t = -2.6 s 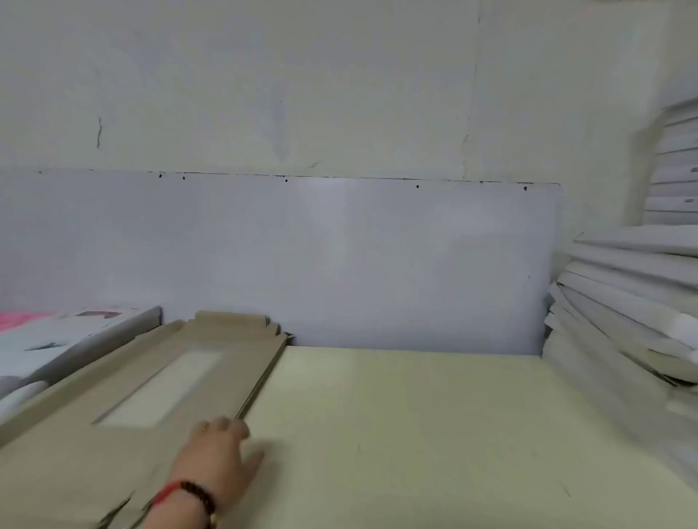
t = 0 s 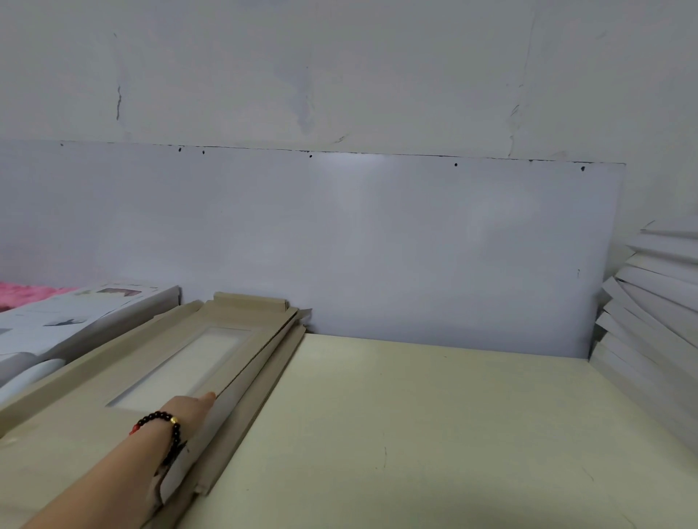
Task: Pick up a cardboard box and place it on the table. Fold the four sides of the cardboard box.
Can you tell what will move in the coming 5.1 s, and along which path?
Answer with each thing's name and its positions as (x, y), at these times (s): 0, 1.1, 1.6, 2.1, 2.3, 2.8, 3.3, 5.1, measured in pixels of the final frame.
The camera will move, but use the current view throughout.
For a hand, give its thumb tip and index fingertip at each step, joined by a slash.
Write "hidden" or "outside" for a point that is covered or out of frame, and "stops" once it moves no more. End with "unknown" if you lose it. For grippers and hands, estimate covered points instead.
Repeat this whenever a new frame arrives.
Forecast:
brown cardboard box blank with window: hidden hidden hidden (464, 449) (462, 444) (460, 445) (456, 445) (459, 469)

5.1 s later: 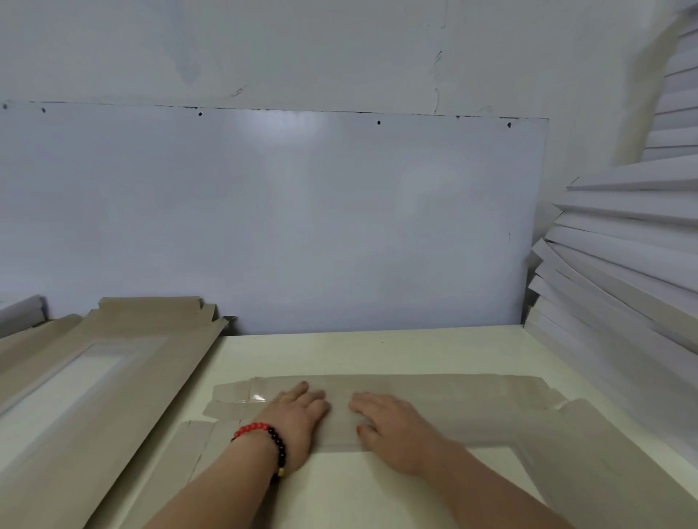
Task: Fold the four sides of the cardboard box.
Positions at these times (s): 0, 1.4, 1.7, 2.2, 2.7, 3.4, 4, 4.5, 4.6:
brown cardboard box blank with window: (398, 480) outside (410, 517) (408, 515) (385, 494) (399, 485) (401, 491) (389, 503) (388, 499)
left hand: (306, 424)/(326, 391) outside outside outside (289, 515)/(286, 448) outside/(237, 468) outside/(258, 469) outside outside
right hand: (358, 418)/(346, 392) outside outside outside (463, 492)/(469, 440) (544, 518)/(521, 462) (545, 494)/(563, 462) (526, 506)/(520, 482) (470, 518)/(470, 490)

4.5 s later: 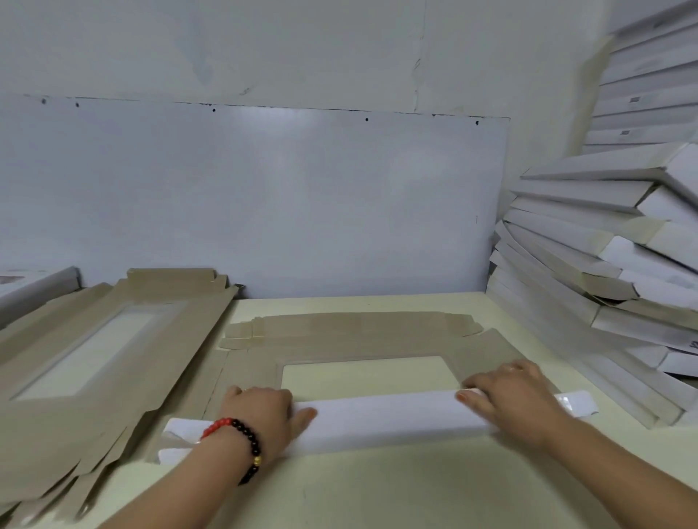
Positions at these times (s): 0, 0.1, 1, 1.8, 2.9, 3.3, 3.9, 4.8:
left hand: (311, 404)/(281, 422) (339, 407)/(315, 422) (348, 464)/(343, 450) (311, 467)/(303, 463) (338, 417)/(331, 388) (277, 416)/(275, 388) (337, 476)/(334, 409) (380, 424)/(366, 427)
right hand: (457, 387)/(459, 381) (422, 397)/(425, 388) outside/(402, 484) (558, 451)/(543, 437) (355, 424)/(353, 389) (474, 411)/(468, 380) (563, 469)/(553, 438) (465, 413)/(455, 411)

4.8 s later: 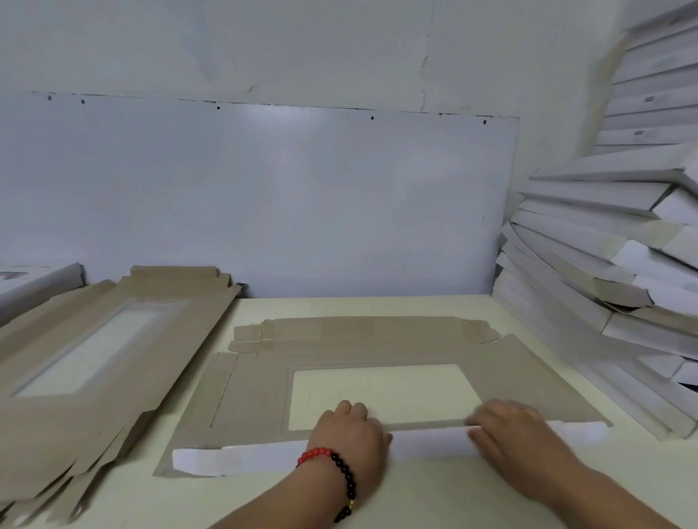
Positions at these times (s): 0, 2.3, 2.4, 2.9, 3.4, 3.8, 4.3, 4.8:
brown cardboard box blank with window: (382, 396) (383, 396) (372, 401) (364, 403) (372, 383) stops
left hand: (380, 430)/(366, 432) (300, 438)/(317, 397) (270, 437)/(314, 391) (303, 391)/(336, 346) (322, 463)/(329, 447) (300, 439)/(317, 427) (309, 421)/(329, 382) (342, 438)/(344, 395)
right hand: (468, 421)/(458, 418) (505, 452)/(477, 470) (538, 410)/(500, 396) (466, 451)/(459, 447) (444, 523)/(445, 488) (448, 428)/(424, 419) (421, 401)/(404, 376) (345, 431)/(332, 427)

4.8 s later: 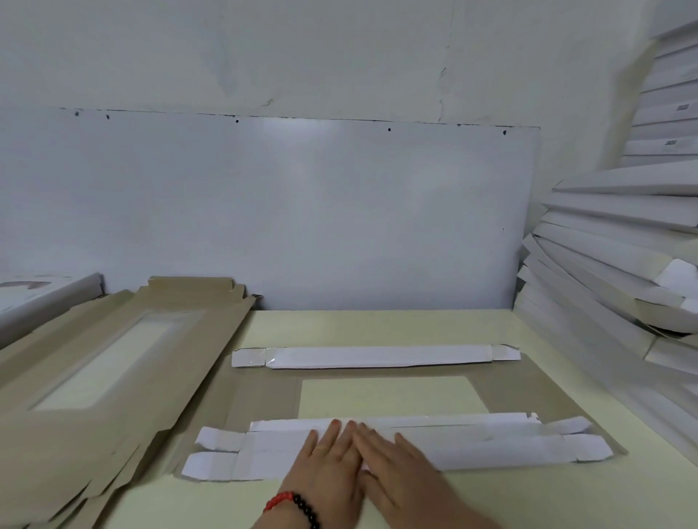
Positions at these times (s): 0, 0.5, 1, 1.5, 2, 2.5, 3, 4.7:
left hand: (361, 463)/(363, 417) (306, 465)/(294, 412) (322, 478)/(312, 404) (348, 485)/(342, 461) (363, 478)/(364, 457) (356, 462)/(360, 441) (269, 452)/(272, 452) (284, 431)/(291, 404)
right hand: (365, 457)/(350, 451) (512, 445)/(502, 405) (451, 420)/(469, 379) (442, 472)/(439, 445) outside/(443, 492) (376, 499)/(377, 459) (518, 442)/(517, 403) (488, 425)/(486, 398)

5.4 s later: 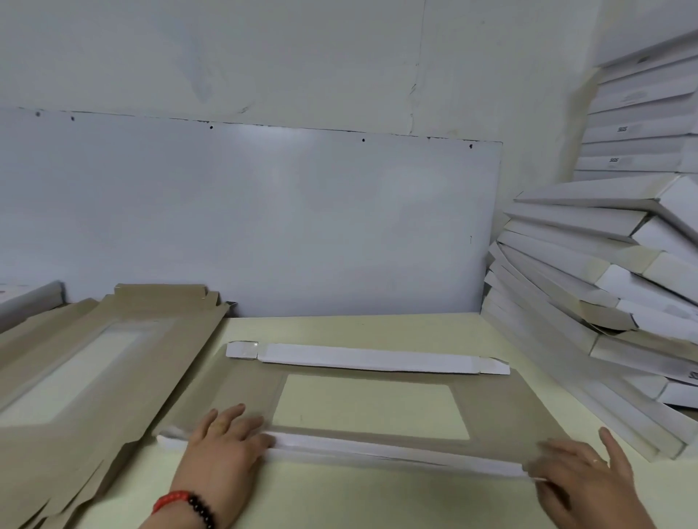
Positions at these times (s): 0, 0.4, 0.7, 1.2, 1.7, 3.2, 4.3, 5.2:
brown cardboard box blank with window: (369, 406) (357, 410) (354, 405) (351, 397) (350, 398) (360, 398) (361, 401) hidden
left hand: (253, 469)/(260, 482) (338, 454)/(363, 433) unknown

